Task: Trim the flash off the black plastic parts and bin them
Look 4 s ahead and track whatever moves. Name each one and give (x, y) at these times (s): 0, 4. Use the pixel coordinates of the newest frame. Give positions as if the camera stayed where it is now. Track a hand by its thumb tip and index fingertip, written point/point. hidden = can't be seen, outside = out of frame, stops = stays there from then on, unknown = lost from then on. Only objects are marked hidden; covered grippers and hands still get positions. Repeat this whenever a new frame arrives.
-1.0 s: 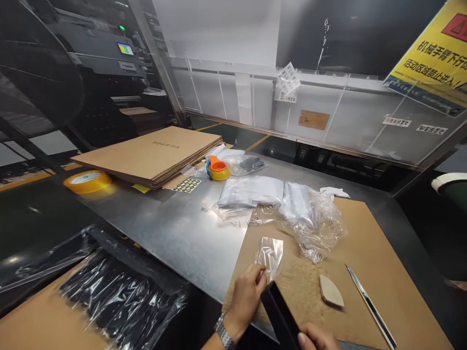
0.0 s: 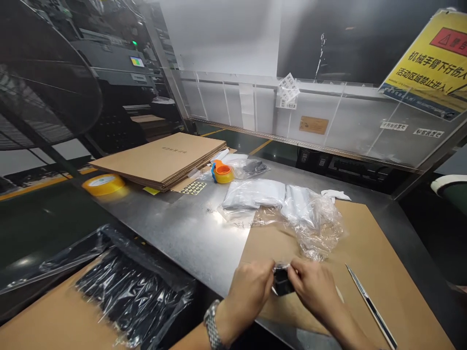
left hand: (274, 273)/(281, 278) (293, 331)/(294, 305)
right hand: (290, 266)/(295, 285) (326, 291)/(322, 278)

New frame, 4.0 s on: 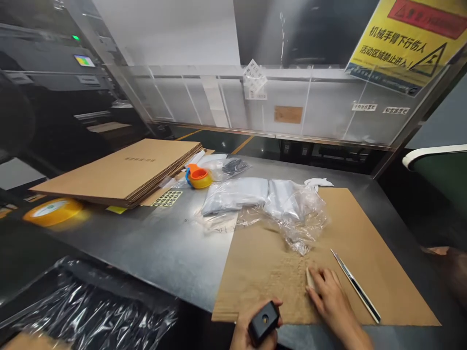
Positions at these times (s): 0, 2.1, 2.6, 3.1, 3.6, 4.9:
black plastic housing: (263, 322) outside (262, 341) (254, 323) (264, 331) (272, 342)
beige wedge-shaped sponge: (311, 279) (290, 324) (289, 336) (288, 348) (311, 279) (318, 279)
cream-handled trimming knife: (355, 286) (355, 286) (355, 286) (355, 286) (355, 286) (349, 275)
left hand: (278, 333)/(278, 305) (256, 303)/(288, 302) (259, 286)/(276, 281) (247, 286)/(262, 289) (274, 319)/(269, 296) (268, 299)/(294, 314)
right hand: (312, 282)/(308, 269) (300, 337)/(282, 309) unknown

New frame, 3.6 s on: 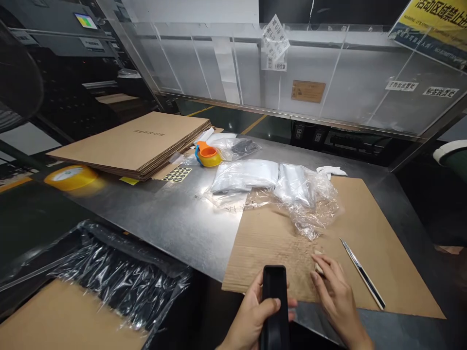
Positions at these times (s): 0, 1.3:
black plastic housing: (274, 306) (282, 316)
cream-handled trimming knife: (363, 274) (358, 264)
left hand: (285, 297)/(279, 275) (278, 278)/(303, 294)
right hand: (314, 274)/(311, 257) (357, 264)/(357, 260)

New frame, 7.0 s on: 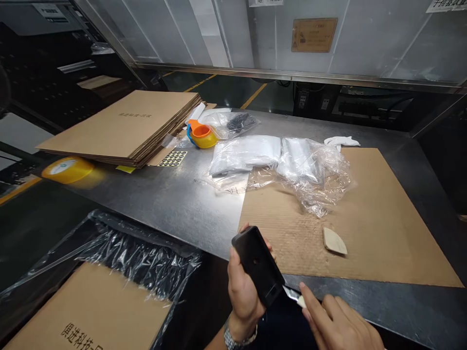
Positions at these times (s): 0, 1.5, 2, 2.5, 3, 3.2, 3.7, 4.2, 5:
black plastic housing: (258, 265) (262, 265) (263, 265) (267, 259) (288, 274) (295, 278) (302, 302) (305, 305) (296, 299)
cream-handled trimming knife: (306, 305) hidden hidden (319, 321) (382, 255) stops
left hand: (234, 246)/(245, 225) (241, 240)/(254, 225) (244, 240)/(255, 224) (252, 231)/(272, 227) (281, 241)/(303, 260) (290, 245)/(303, 267) (296, 258)/(322, 276) (297, 262)/(326, 309) (288, 255)/(305, 261)

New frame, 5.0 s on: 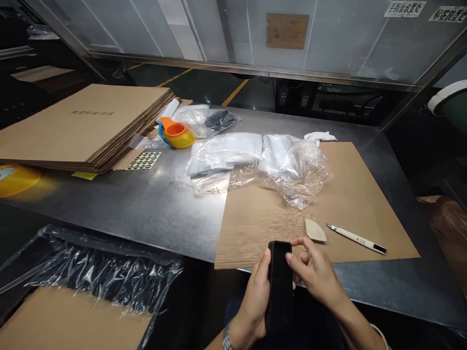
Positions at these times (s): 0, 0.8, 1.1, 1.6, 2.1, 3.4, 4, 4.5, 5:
black plastic housing: (279, 289) (276, 257) (283, 231) (282, 223) (280, 230) (280, 230) (280, 230) (281, 240) (273, 255)
small clear plastic bag: hidden hidden hidden hidden (306, 182) (247, 207) (254, 220) stops
left hand: (270, 249)/(287, 252) (273, 228)/(283, 234) (286, 216)/(280, 208) (279, 206)/(278, 195) (301, 187)/(307, 176) (239, 211)/(246, 200) (250, 238)/(254, 229) (251, 231)/(256, 227) (257, 236)/(264, 230)
right hand: (287, 255)/(289, 253) (312, 218)/(310, 229) (306, 181)/(302, 180) (296, 174)/(298, 174) (303, 170)/(303, 173) (303, 217)/(300, 221) (291, 236)/(292, 246) (291, 249)/(292, 261) (285, 258)/(287, 270)

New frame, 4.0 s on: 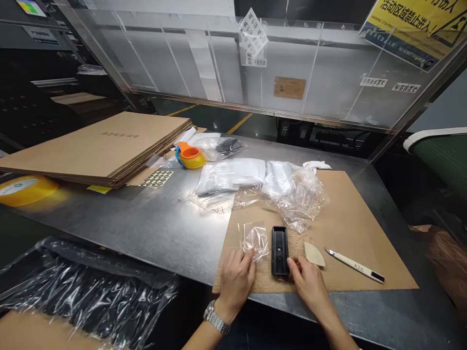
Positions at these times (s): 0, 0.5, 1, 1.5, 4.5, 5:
black plastic housing: (279, 252) (281, 261) (273, 278) (285, 269) hidden hidden
small clear plastic bag: (255, 241) (256, 241) (255, 238) (283, 261) hidden hidden
left hand: (250, 259)/(255, 250) (252, 252)/(257, 248) (258, 257)/(264, 252) (274, 264)/(284, 260) unknown
right hand: (290, 259)/(291, 270) (290, 272)/(291, 285) (284, 283)/(286, 297) (297, 256)/(297, 272) unknown

